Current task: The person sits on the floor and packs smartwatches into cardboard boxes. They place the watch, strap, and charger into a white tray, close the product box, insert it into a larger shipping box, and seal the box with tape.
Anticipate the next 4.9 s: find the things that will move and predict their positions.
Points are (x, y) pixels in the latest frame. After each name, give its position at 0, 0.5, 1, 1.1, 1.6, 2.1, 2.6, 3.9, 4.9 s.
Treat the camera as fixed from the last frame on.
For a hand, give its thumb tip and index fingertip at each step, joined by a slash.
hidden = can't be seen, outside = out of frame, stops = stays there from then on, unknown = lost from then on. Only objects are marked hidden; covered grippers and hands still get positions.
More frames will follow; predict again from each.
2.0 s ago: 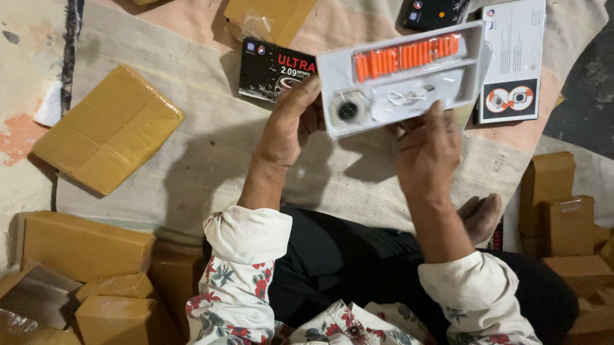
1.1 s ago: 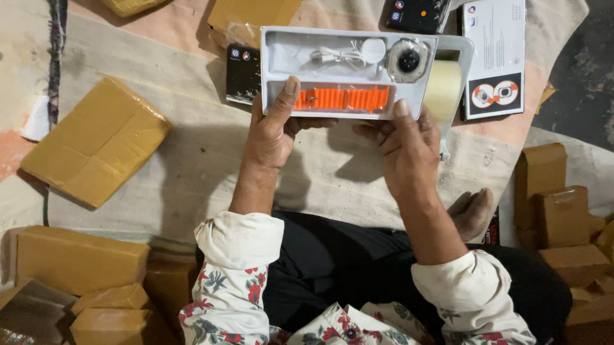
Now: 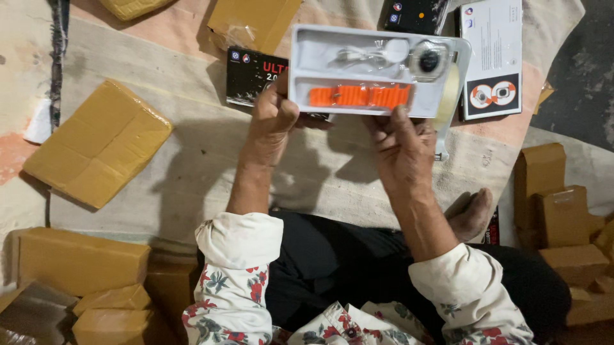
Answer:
white tray with smartwatch, orange strap and charger: (370, 73) (451, 57) (359, 127) (352, 129) hidden hidden hidden hidden hidden
black ULTRA watch box: (264, 80) (292, 90) (329, 102) (326, 106) (343, 97) (373, 88) (331, 121) stops
brown cardboard shipping box with torn taped flap: (253, 21) (253, 21) (253, 21) (253, 21) (253, 21) (253, 21) (253, 21) (187, 340) (366, 236)
left hand: (308, 110)/(316, 69) (289, 113)/(296, 52) (331, 117)/(338, 93) (335, 122)/(343, 95) (345, 155)/(340, 69) (341, 150)/(335, 73) (253, 69)/(207, 39) (172, 340)/(221, 273) (241, 272)/(228, 251)
right hand: (404, 108)/(398, 105) (473, 104)/(470, 92) (397, 122)/(395, 101) (388, 123)/(386, 104) (390, 107)/(365, 99) (369, 121)/(376, 102) (342, 132)/(373, 97) (328, 217)/(310, 171) (443, 202)/(448, 202)

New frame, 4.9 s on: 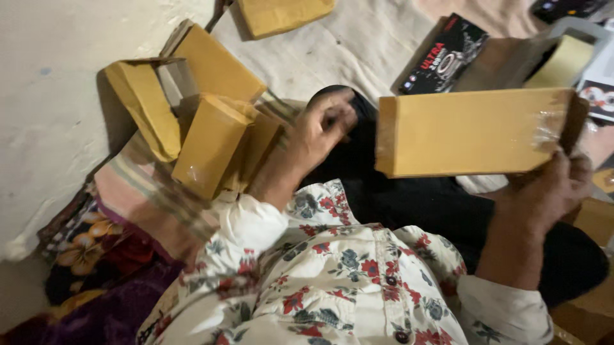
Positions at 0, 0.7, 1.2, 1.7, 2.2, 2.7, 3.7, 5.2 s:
black ULTRA watch box: (444, 58) (444, 58) (444, 58) (444, 58) (444, 58) (444, 58) (444, 58) (508, 142)
brown cardboard shipping box with torn taped flap: (477, 132) (442, 34) (306, 53) stops
brown cardboard shipping box: (219, 65) (231, 55) (316, 89) (472, 151) (482, 198) (473, 206) (436, 178) (448, 206)
left hand: (348, 118)/(347, 96) (257, 51)/(256, 51) unknown
right hand: (554, 148)/(560, 148) (519, 54)/(533, 44) (421, 92)/(405, 72) (555, 146)/(563, 132) (552, 124)/(547, 105) (513, 128)/(490, 131) (501, 124)/(487, 115) (555, 142)/(555, 105)

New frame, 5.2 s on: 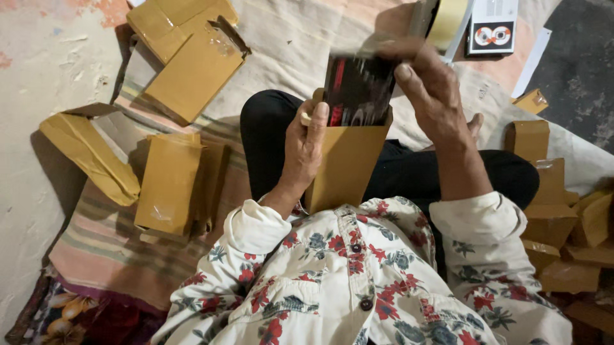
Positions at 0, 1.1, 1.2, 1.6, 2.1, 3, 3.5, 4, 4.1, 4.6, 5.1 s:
black ULTRA watch box: (359, 93) (349, 120) (355, 126) hidden hidden hidden hidden hidden hidden hidden hidden
brown cardboard shipping box: (345, 161) (343, 163) (349, 169) (354, 166) (349, 173) (369, 132) (380, 136) (377, 136) (378, 135) (363, 102) (370, 88)
strip of clear tape: hidden hidden hidden hidden hidden hidden hidden (432, 79) (433, 77) (422, 96) (433, 94)
left hand: (323, 111)/(331, 112) (343, 137)/(329, 118) (344, 134)/(330, 121) (341, 130)/(330, 118) (352, 121)/(329, 124) (398, 116)/(409, 78) (404, 117)/(410, 92) (401, 113)/(397, 84) (399, 113)/(396, 89) (376, 73)/(362, 50) (374, 81)/(345, 58)
right hand: (387, 80)/(377, 53) (369, 131)/(379, 108) (388, 123)/(396, 102) (409, 114)/(375, 116) (364, 144)/(368, 128) (462, 62)/(461, 69) (449, 57)/(447, 68) (439, 93)/(430, 105) (440, 92)/(430, 104) (419, 95)/(418, 106) (440, 108)/(434, 120)

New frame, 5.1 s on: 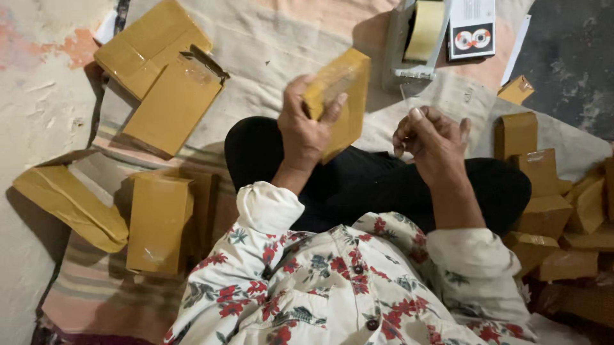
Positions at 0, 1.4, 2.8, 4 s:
brown cardboard shipping box: (338, 103) (372, 112) (376, 112) (355, 128)
strip of clear tape: (407, 99) (382, 107) (387, 107) hidden
left hand: (341, 96)/(308, 76) (371, 124)/(353, 109) (369, 135)/(365, 111) (367, 112)/(365, 68)
right hand: (416, 113)/(411, 125) (380, 118)/(392, 141) (380, 115)/(389, 140) (360, 126)/(363, 128)

